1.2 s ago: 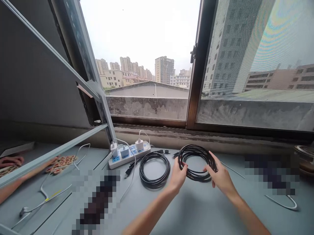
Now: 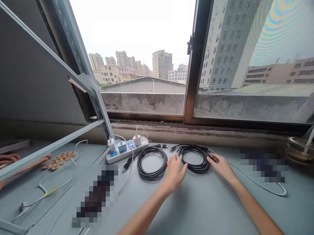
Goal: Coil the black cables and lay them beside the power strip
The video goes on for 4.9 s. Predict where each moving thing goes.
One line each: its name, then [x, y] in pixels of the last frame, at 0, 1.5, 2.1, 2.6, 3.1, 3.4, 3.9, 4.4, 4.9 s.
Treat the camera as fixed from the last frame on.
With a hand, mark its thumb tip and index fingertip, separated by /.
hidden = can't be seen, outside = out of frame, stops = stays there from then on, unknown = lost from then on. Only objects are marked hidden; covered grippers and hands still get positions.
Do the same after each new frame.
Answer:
left hand: [186, 164]/[184, 155] [175, 170]/[180, 170] [180, 156]/[183, 158] [175, 160]/[167, 166] [168, 154]/[159, 159] [165, 143]/[160, 152] [164, 137]/[161, 147] [163, 152]/[162, 155] [160, 148]/[159, 151]
right hand: [208, 157]/[209, 154] [203, 158]/[202, 156] [206, 157]/[204, 158] stops

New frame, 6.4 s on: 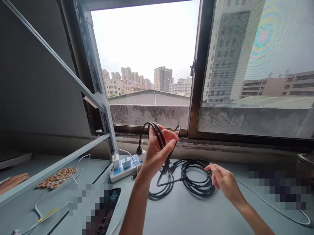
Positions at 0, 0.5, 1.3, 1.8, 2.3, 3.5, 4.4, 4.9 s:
coiled black cable: [158, 148] [177, 144] [186, 134] [198, 146] [192, 146] [194, 149] [205, 147] [183, 136]
left hand: [177, 140]/[166, 131] [183, 138]/[177, 129] [138, 127]/[134, 117] [155, 130]/[162, 141] [177, 142]/[195, 149] [176, 136]/[168, 152] [201, 149]/[210, 161] [165, 131]/[167, 130]
right hand: [211, 165]/[206, 171] [196, 137]/[187, 142] [284, 131]/[269, 125] [270, 140]/[233, 126] [207, 156]/[207, 126] [203, 142]/[210, 129] [215, 156]/[221, 135] [195, 136]/[194, 128]

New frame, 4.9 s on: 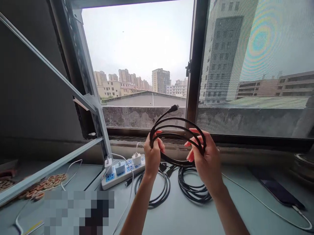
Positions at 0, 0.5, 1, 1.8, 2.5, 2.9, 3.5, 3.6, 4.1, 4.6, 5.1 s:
coiled black cable: [178, 140] [183, 148] [184, 152] [180, 149] [199, 162] [219, 185] [203, 172] [201, 171] [199, 181] [199, 176] [198, 178]
left hand: [160, 134]/[162, 134] [169, 135]/[170, 137] [165, 130]/[168, 145] [175, 138]/[158, 154] [176, 135]/[166, 152] [199, 157]/[193, 172] [196, 169]/[193, 179] [191, 165]/[189, 175] [193, 183]/[185, 178] [193, 179]/[184, 170] [189, 180]/[189, 172]
right hand: [191, 140]/[190, 131] [192, 141]/[197, 123] [197, 137]/[195, 133] [193, 136]/[195, 131] [214, 156]/[213, 126] [212, 154]/[204, 146] [208, 159]/[203, 152] [208, 162]/[203, 154] [207, 171]/[204, 165] [209, 169]/[206, 164] [206, 169]/[204, 165]

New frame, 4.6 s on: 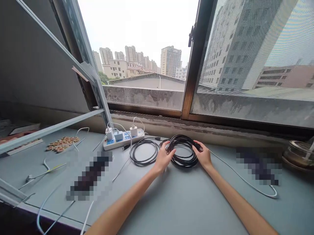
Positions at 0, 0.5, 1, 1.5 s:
left hand: [176, 150]/[171, 144] [172, 151]/[174, 145] [160, 144]/[160, 144] [161, 146]/[161, 147]
right hand: [193, 146]/[193, 142] [191, 145]/[191, 143] [199, 142]/[197, 143] [201, 143]/[198, 145]

